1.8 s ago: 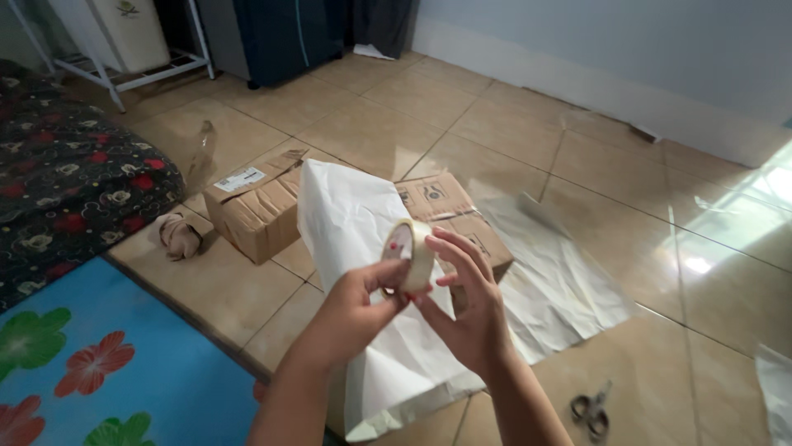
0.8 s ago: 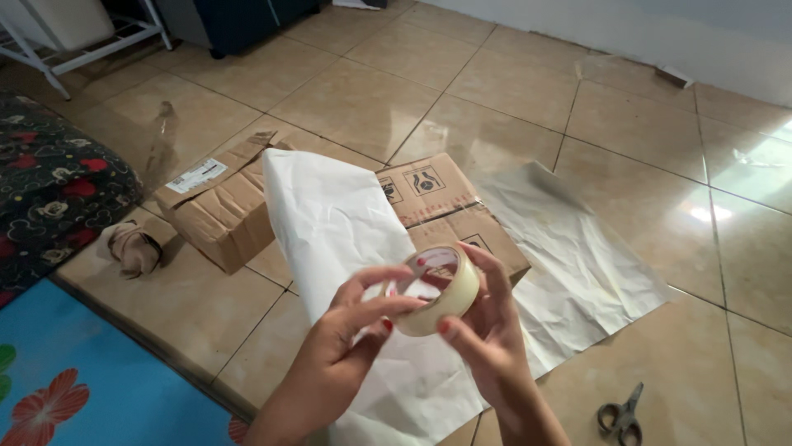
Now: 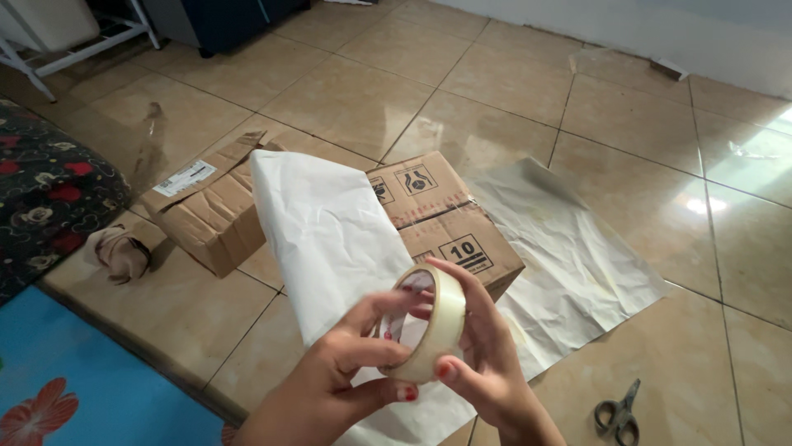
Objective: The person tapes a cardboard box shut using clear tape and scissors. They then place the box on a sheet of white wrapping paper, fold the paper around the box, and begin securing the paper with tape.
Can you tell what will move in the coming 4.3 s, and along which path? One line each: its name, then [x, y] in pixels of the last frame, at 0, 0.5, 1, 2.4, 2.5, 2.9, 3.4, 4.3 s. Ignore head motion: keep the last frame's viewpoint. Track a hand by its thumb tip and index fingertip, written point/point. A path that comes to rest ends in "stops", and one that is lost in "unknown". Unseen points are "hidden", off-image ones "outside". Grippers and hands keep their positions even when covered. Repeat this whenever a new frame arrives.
roll of clear tape: [423, 322] [408, 297] [418, 326] [412, 285] stops
left hand: [409, 393]/[423, 369] [404, 360]/[416, 337] [397, 395]/[411, 369] [401, 347]/[409, 322] [400, 346]/[409, 324] [417, 340]/[416, 320] [419, 339]/[416, 320] [421, 347]/[424, 325]
right hand: [435, 360]/[438, 262] [414, 350]/[424, 302] [415, 389]/[433, 268] [444, 335]/[462, 289] [446, 335]/[461, 293] [440, 326]/[454, 297] [440, 325]/[455, 294] [466, 312]/[464, 303]

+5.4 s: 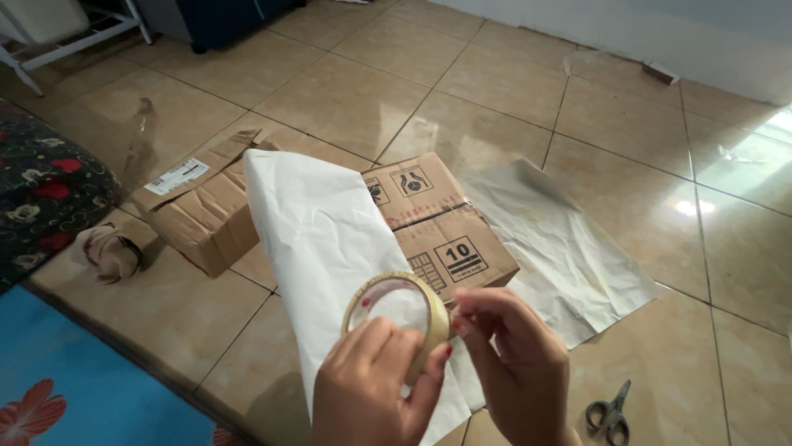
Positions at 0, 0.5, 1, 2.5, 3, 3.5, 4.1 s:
roll of clear tape: [396, 325] [433, 337] [410, 334] [432, 262] [425, 264] stops
left hand: [442, 350]/[416, 346] [449, 349]/[417, 353] [426, 338]/[409, 339] [433, 264]/[409, 230] [422, 266]/[401, 232] [416, 263]/[397, 230] [414, 262]/[395, 231]
right hand: [463, 324]/[466, 305] [488, 315]/[489, 306] [479, 251]/[481, 250] [384, 196]/[380, 194] [383, 195]/[382, 192] [381, 200]/[380, 195] [378, 201]/[384, 180]

